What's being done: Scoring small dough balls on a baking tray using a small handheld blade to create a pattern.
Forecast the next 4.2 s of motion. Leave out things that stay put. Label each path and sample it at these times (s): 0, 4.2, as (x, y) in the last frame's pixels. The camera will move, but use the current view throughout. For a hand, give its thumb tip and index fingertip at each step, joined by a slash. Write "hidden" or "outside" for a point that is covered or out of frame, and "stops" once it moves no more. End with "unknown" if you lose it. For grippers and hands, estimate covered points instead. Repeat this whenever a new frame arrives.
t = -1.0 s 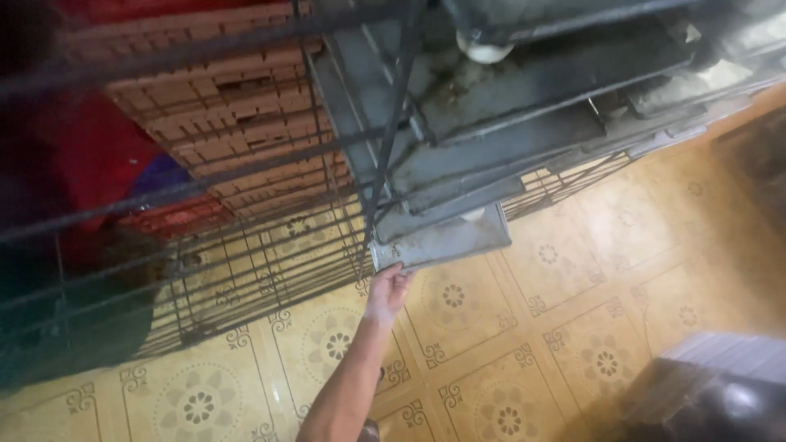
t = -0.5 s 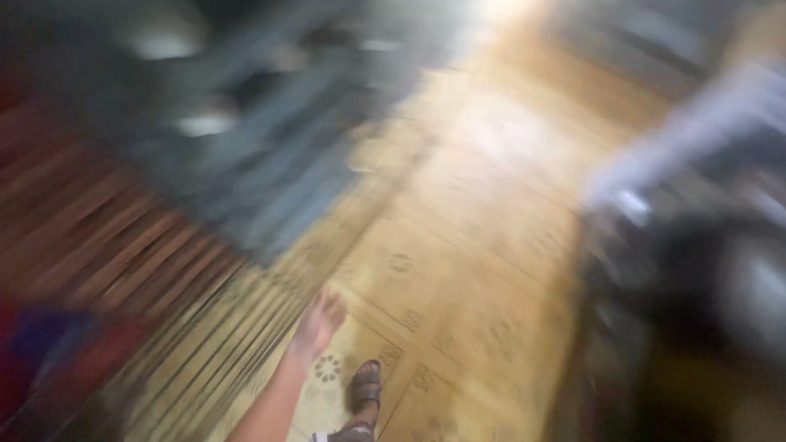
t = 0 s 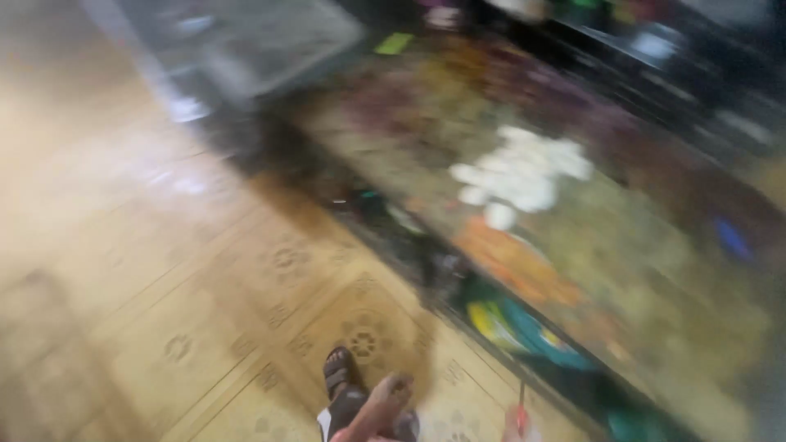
small red-handled knife: (522, 411) (650, 251)
left hand: (410, 385)/(410, 375) (578, 263)/(574, 252)
right hand: (523, 406)/(528, 411) (650, 402)/(650, 389)

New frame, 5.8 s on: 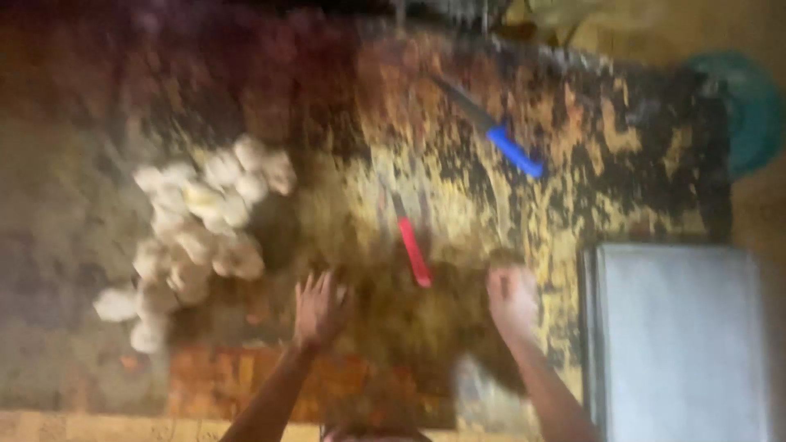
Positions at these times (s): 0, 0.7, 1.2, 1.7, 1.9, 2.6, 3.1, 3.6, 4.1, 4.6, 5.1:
small dough ball: hidden hidden hidden (646, 281) (660, 279) hidden hidden (659, 293) stops
small dough ball: hidden hidden hidden (715, 285) (733, 279) hidden hidden (728, 299) stops
small dough ball: (239, 257) (239, 257) hidden hidden hidden (239, 258) (356, 293) (419, 352) (511, 408) hidden hidden
left hand: (348, 279)/(336, 257) (367, 261)/(364, 252) (371, 291)/(369, 265) (665, 291)/(657, 267) (681, 313)/(662, 280) (207, 265)/(199, 274) (339, 358)/(333, 328) (395, 373)/(409, 352) (334, 400)/(331, 384) (353, 355)/(351, 340) (357, 319)/(346, 304)
right hand: (495, 267)/(500, 270) (493, 257)/(496, 256) (480, 266)/(479, 258) (722, 286)/(730, 281) (728, 291)/(738, 276) (472, 317)/(481, 292) (394, 350)/(400, 316) (437, 354)/(431, 343) (509, 406)/(517, 408) (496, 350)/(500, 332) (495, 320)/(495, 309)

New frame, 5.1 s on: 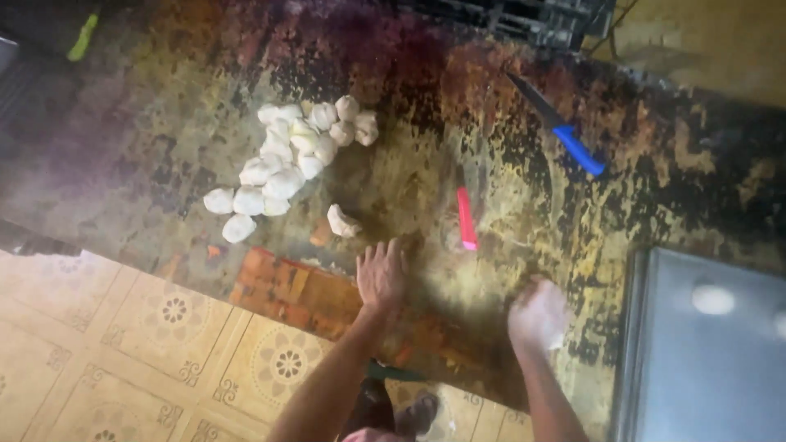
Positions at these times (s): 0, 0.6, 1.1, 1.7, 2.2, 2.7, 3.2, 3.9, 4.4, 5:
left hand: (401, 260)/(395, 247) (387, 284)/(378, 274) (385, 271)/(378, 261) (395, 250)/(389, 235) (394, 277)/(383, 267) (404, 258)/(399, 252) (421, 232)/(413, 223) (414, 256)/(420, 235) (446, 241)/(443, 233) (672, 364)/(658, 335)
right hand: (531, 296)/(533, 285) (529, 329)/(531, 323) (540, 331)/(540, 315) (545, 292)/(544, 284) (544, 310)/(546, 313) (548, 298)/(554, 306) (555, 255)/(557, 267) (547, 250)/(551, 256) (545, 236)/(546, 235) outside

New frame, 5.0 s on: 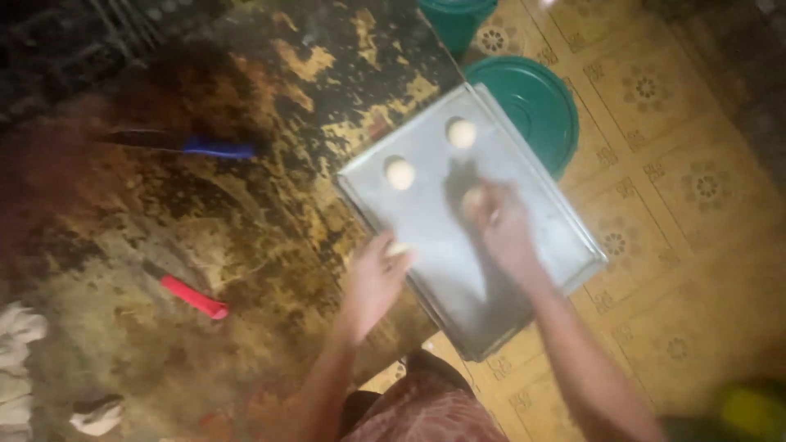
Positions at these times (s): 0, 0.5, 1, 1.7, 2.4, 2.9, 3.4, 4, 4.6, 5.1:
small dough ball: (397, 249) (463, 223) stops
small dough ball: (474, 203) (524, 172) stops
small dough piece: (98, 417) (98, 417) outside hidden hidden hidden hidden hidden hidden hidden
left hand: (405, 256)/(389, 236) (337, 331)/(326, 317) outside outside (197, 427)/(184, 421) (206, 410)/(178, 397) (177, 392)/(153, 387) (176, 404)/(137, 396) (177, 410)/(152, 396) (163, 395)/(136, 383)
right hand: (477, 208)/(474, 192) (391, 282)/(392, 261) (266, 344)/(253, 319) (348, 365)/(360, 350) (316, 338)/(314, 324) (329, 301)/(330, 288) (325, 285)/(319, 273) (313, 301)/(307, 280) (331, 304)/(329, 297) (311, 274)/(315, 269)

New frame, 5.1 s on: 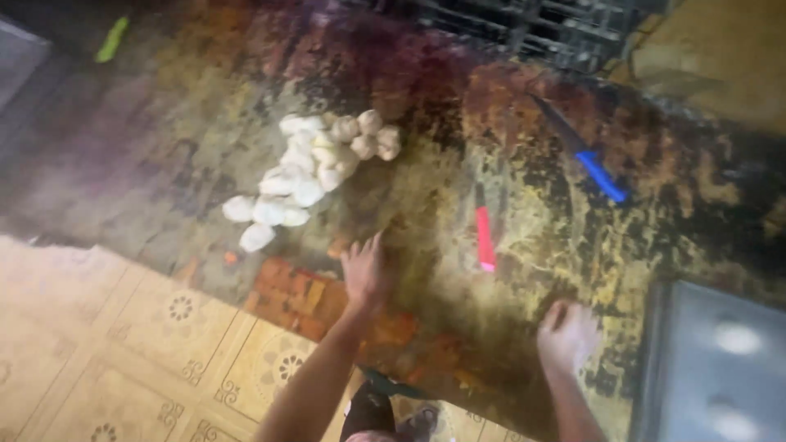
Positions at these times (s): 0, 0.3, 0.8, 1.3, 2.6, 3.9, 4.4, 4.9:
small dough ball: (257, 237) (257, 237) (257, 237) (257, 237) (257, 237) (257, 237) (276, 220) (507, 357)
left hand: (383, 262)/(380, 237) (384, 283)/(381, 256) (386, 268)/(384, 239) (406, 245)/(399, 222) (434, 262)/(435, 251) (395, 337)/(383, 309) (284, 235)/(269, 212) (374, 344)/(373, 342)
right hand: (558, 310)/(561, 310) (553, 333)/(563, 345) (562, 304)/(568, 321) (563, 284)/(568, 290) (549, 267)/(544, 270) (522, 335)/(537, 315) (507, 320)/(520, 301) (496, 366)/(499, 356)

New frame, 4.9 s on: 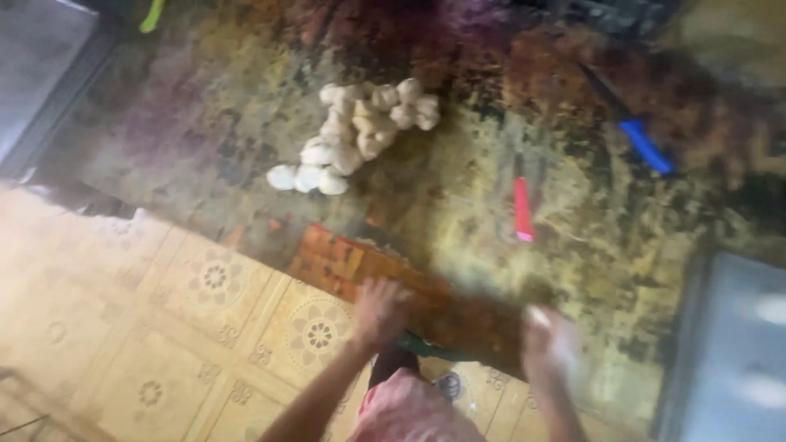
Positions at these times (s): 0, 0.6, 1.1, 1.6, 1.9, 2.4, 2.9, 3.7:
left hand: (408, 303)/(407, 302) (409, 274)/(412, 252) (419, 254)/(422, 228) (417, 244)/(413, 212) (416, 248)/(417, 219) (425, 239)/(417, 209) (426, 244)/(413, 219) (430, 243)/(421, 220)
right hand: (526, 327)/(530, 319) (570, 322)/(581, 321) (567, 289)/(584, 277) (566, 287)/(575, 282) (580, 288)/(596, 272) (584, 283)/(589, 276) (573, 295)/(576, 286) (578, 289)/(579, 284)

